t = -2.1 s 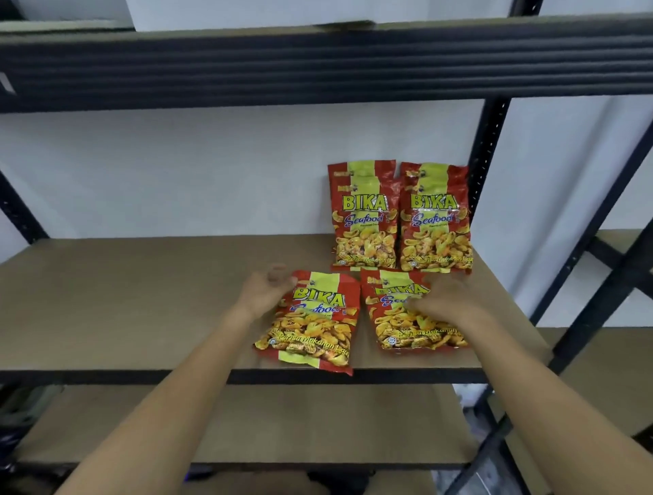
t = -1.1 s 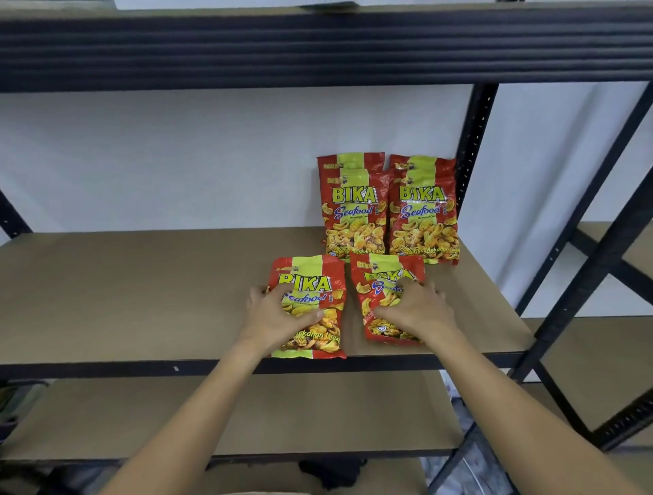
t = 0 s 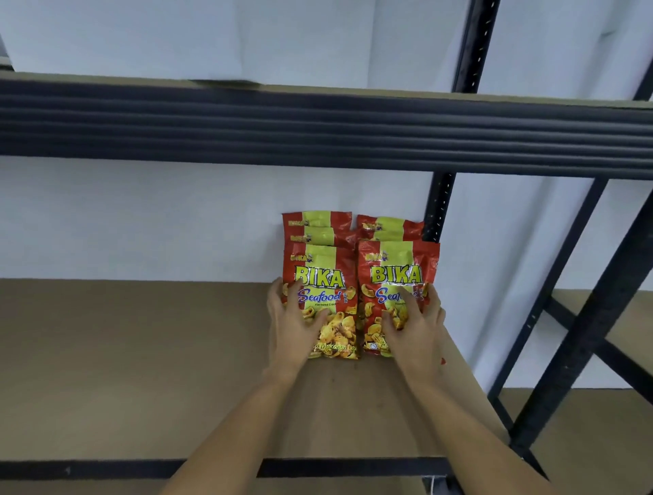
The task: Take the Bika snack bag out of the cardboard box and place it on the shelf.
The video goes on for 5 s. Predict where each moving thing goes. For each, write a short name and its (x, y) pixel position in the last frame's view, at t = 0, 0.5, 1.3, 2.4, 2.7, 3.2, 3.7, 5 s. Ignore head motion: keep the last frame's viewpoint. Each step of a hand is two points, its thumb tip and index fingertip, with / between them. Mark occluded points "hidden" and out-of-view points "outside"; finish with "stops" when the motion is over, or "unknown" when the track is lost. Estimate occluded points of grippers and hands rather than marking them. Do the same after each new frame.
left hand: (332, 310)/(303, 281) (323, 300)/(303, 278) (335, 314)/(318, 281) (307, 314)/(297, 284) (254, 341)/(250, 314) (47, 455)/(63, 415) outside outside
right hand: (385, 314)/(399, 290) (374, 316)/(398, 284) (370, 314)/(396, 278) (354, 314)/(377, 284) (318, 341)/(337, 313) (139, 448)/(162, 406) outside outside

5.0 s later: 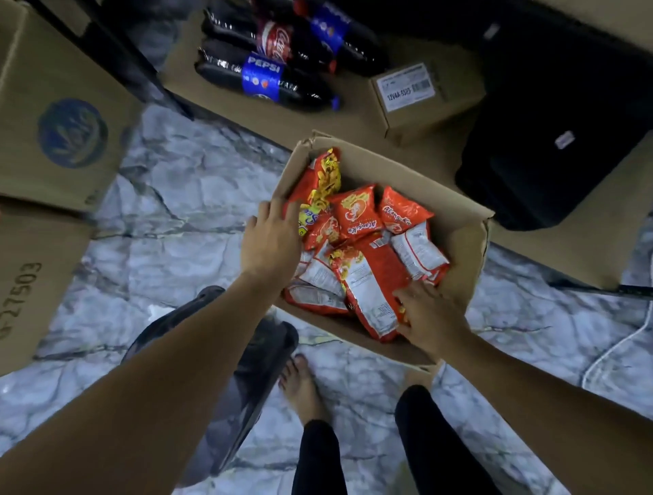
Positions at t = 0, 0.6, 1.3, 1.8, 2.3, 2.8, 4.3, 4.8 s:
red and yellow Bika Seafood snack bag: (317, 191) (317, 191) (306, 220) (289, 218) hidden hidden hidden hidden
red and yellow Bika Seafood snack bag: (371, 284) (369, 281) (395, 247) (464, 264) hidden hidden hidden hidden
left hand: (295, 233)/(291, 205) (283, 238)/(282, 217) (276, 233)/(282, 216) (227, 200)/(251, 191) unknown
right hand: (394, 323)/(392, 288) (395, 324)/(379, 277) (395, 247)/(390, 219) (475, 243)/(455, 182) unknown

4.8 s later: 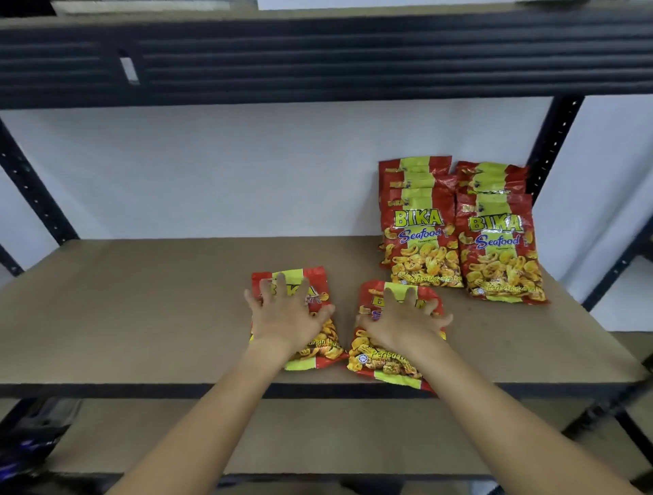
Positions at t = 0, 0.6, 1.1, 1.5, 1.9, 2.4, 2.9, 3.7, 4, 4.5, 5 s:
red and yellow Bika Seafood snack bag: (294, 319) (297, 319) (348, 296) (418, 263) (418, 261) (419, 262) (420, 260) (420, 258) (421, 259) (429, 258) (422, 259)
red and yellow Bika Seafood snack bag: (397, 334) (401, 330) (445, 305) (497, 270) (489, 265) (490, 262) (491, 260) (488, 258) (489, 258) (500, 256) (496, 253)
left hand: (331, 301)/(306, 275) (316, 323)/(309, 298) (360, 302)/(357, 279) (440, 269)/(432, 246) (448, 268)/(430, 233) (451, 268)/(432, 234) (451, 267)/(433, 231) (446, 269)/(431, 236) (450, 268)/(432, 235) (424, 282)/(414, 266) (351, 372)/(351, 350)
right hand: (358, 312)/(389, 288) (375, 335)/(392, 307) (435, 313)/(445, 282) (501, 270)/(504, 250) (488, 261)/(503, 233) (495, 257)/(507, 233) (494, 255)/(506, 227) (494, 262)/(504, 232) (497, 261)/(505, 230) (477, 281)/(485, 253) (424, 375)/(426, 344)

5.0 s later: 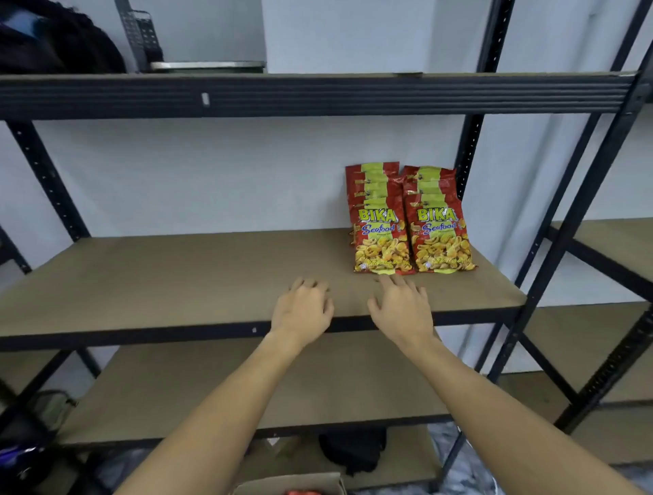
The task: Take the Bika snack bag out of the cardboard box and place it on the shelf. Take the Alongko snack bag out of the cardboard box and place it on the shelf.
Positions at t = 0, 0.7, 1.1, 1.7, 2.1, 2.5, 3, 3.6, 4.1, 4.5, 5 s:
small red Alongko snack bag: hidden hidden hidden outside outside outside outside outside outside (223, 481) (177, 417)
small red Alongko snack bag: hidden hidden hidden outside outside outside outside outside outside (291, 473) (266, 386)
left hand: (327, 295)/(328, 287) (258, 460)/(261, 448) outside outside outside outside outside outside outside (237, 490)/(221, 470) (200, 413)/(183, 386)
right hand: (376, 296)/(378, 280) (328, 461)/(330, 444) outside/(315, 481) outside outside outside outside outside outside/(317, 491) (296, 475)/(304, 456) (277, 382)/(294, 352)

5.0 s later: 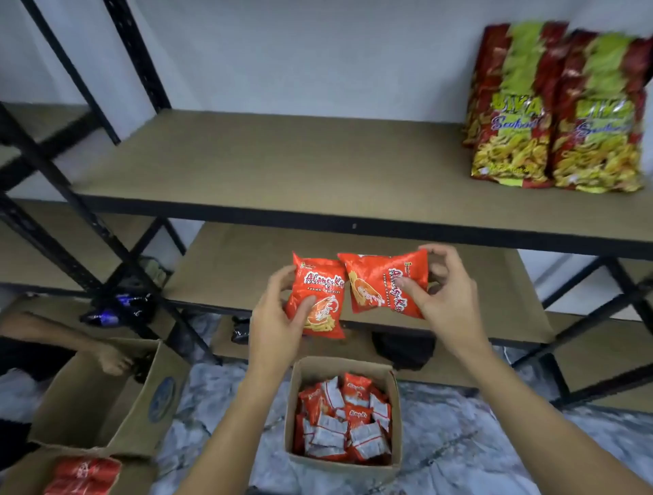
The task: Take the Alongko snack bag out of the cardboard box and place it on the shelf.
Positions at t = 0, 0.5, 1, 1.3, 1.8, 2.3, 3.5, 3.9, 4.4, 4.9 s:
small red Alongko snack bag: (318, 296) (329, 192) (347, 168) (350, 166) (349, 163) (352, 161) (362, 111) (363, 112) (369, 108) (379, 102)
small red Alongko snack bag: (385, 283) (415, 184) (413, 177) (411, 176) (403, 173) (406, 174) (417, 102) stops
left hand: (314, 296)/(296, 268) (323, 186)/(307, 157) (337, 157)/(325, 143) (348, 152)/(335, 144) (350, 170)/(343, 149) (364, 167)/(351, 150) (365, 124)/(359, 94) (367, 123)/(359, 94) (374, 120)/(367, 92) (386, 113)/(375, 88)
right hand: (396, 281)/(418, 253) (429, 163)/(447, 134) (418, 152)/(420, 140) (417, 144)/(429, 136) (392, 156)/(419, 155) (401, 173)/(417, 162) (413, 116)/(423, 90) (415, 114)/(423, 94) (412, 117)/(435, 96) (408, 142)/(431, 116)

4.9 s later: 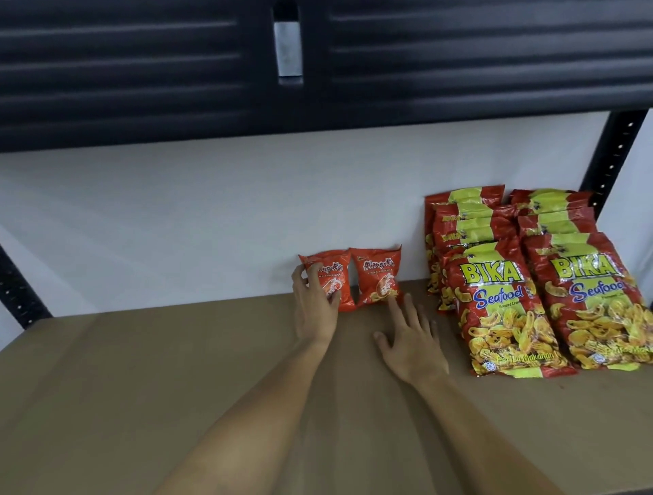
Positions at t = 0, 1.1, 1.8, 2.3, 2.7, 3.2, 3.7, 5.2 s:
left hand: (340, 292)/(321, 267) (342, 308)/(326, 278) (345, 363)/(336, 348) outside/(348, 484) outside outside outside outside
right hand: (377, 328)/(395, 291) (370, 310)/(380, 279) (410, 348)/(406, 338) outside/(387, 476) outside outside outside outside

